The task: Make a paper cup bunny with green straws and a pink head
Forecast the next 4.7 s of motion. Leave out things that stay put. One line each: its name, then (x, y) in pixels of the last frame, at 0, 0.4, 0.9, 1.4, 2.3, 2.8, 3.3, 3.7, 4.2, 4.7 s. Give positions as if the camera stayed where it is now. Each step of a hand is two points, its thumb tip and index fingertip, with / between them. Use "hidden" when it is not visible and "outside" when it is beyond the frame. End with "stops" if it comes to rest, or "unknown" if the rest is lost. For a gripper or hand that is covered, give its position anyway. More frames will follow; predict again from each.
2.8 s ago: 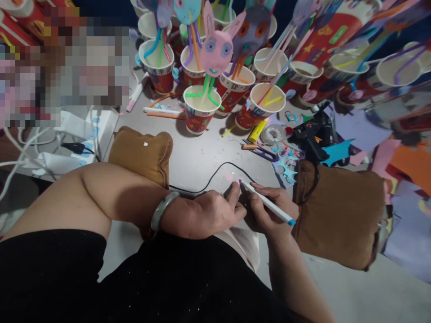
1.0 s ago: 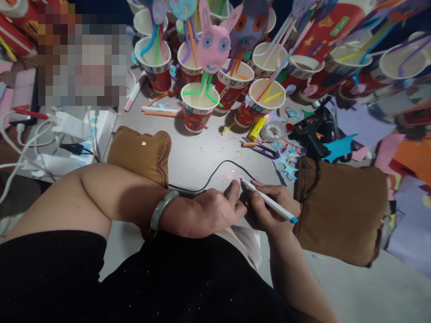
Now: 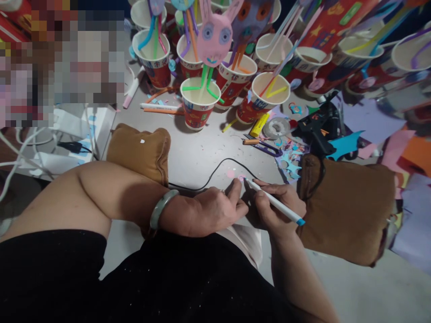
white marker with blue end: (274, 201) (275, 203) (272, 204) (274, 203) (271, 200) (269, 199) (271, 199) (270, 200) (272, 203) (286, 198)
right hand: (255, 191)/(260, 189) (256, 192)/(260, 192) (254, 193)/(257, 193) (255, 192)/(258, 191) (253, 191)/(257, 188) (252, 191)/(255, 187) (253, 191)/(256, 187) (252, 192)/(255, 189) (254, 192)/(257, 191) (268, 187)/(275, 181)

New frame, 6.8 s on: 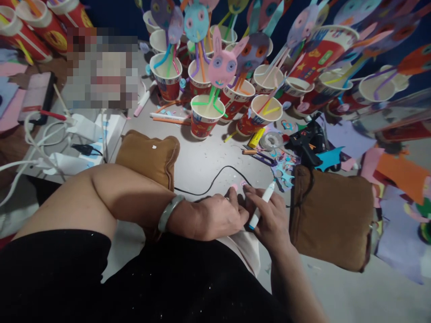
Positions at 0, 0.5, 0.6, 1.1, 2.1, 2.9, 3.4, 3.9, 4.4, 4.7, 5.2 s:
white marker with blue end: (262, 205) (256, 199) (261, 203) (279, 206) (261, 209) (262, 208) (262, 208) (262, 208) (278, 219) (271, 220) (266, 216)
left hand: (236, 213)/(236, 204) (237, 213)/(240, 201) (238, 213)/(241, 202) (235, 217)/(241, 208) (237, 217)/(247, 204) (235, 217)/(240, 207) (237, 218)/(246, 206) (237, 216)/(242, 207) (233, 219)/(232, 211) (233, 219)/(233, 210) (234, 219)/(236, 210)
right hand: (244, 205)/(242, 194) (240, 205)/(238, 190) (245, 204)/(243, 191) (257, 202)/(259, 192) (245, 210)/(241, 200) (247, 208)/(244, 197) (246, 209)/(243, 198) (246, 209)/(243, 197) (262, 212)/(267, 194) (257, 215)/(257, 197) (250, 207)/(253, 201)

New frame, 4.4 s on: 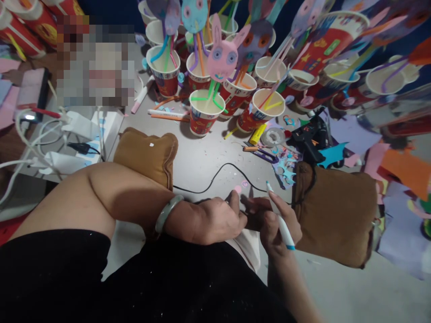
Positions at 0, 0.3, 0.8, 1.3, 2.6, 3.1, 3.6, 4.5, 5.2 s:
white marker with blue end: (280, 217) (272, 218) (267, 214) (263, 214) (261, 212) (263, 212) (265, 215) stops
left hand: (234, 217)/(233, 209) (234, 217)/(234, 208) (235, 217)/(237, 208) (237, 217)/(245, 206) (238, 217)/(246, 205) (238, 216)/(244, 206) stops
right hand: (264, 210)/(268, 191) (258, 213)/(258, 195) (251, 205)/(254, 199) (248, 205)/(250, 200) (248, 203)/(249, 198) (249, 203)/(251, 199) stops

